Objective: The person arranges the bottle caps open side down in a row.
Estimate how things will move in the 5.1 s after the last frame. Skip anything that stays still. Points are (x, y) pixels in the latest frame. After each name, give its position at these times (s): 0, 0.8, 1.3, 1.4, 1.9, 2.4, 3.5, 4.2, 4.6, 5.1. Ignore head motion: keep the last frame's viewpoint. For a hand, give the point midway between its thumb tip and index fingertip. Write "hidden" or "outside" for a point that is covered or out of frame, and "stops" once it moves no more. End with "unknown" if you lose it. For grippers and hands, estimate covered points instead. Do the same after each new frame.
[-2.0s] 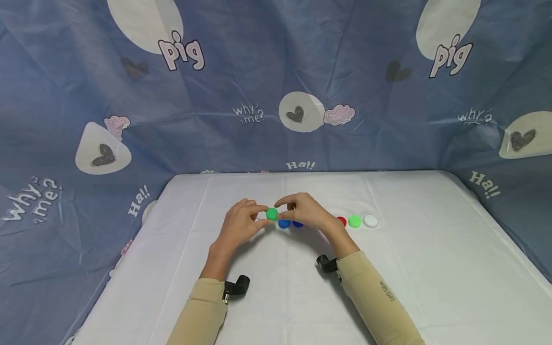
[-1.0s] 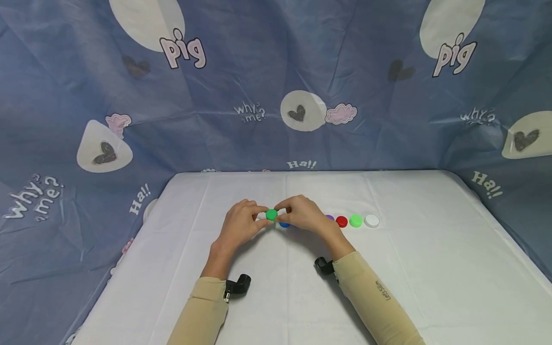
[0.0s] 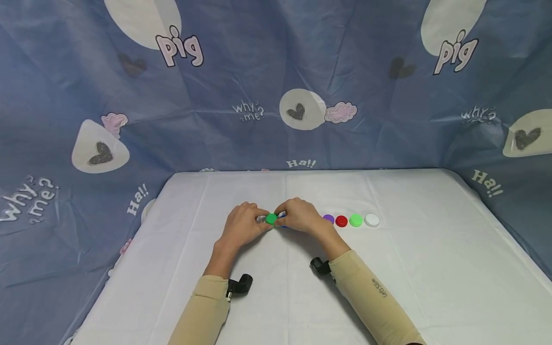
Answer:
white bottle cap: hidden hidden hidden hidden (254, 222) (254, 222) (254, 220) (257, 217) (257, 213) (254, 211)
left hand: (266, 221) (265, 222) (264, 221) (264, 221) (257, 222) (249, 221) (249, 219) (250, 216) (248, 214) (247, 212)
right hand: (268, 220) (269, 221) (267, 218) (267, 218) (259, 219) (255, 220) (251, 218) (251, 217) (250, 215) (250, 210)

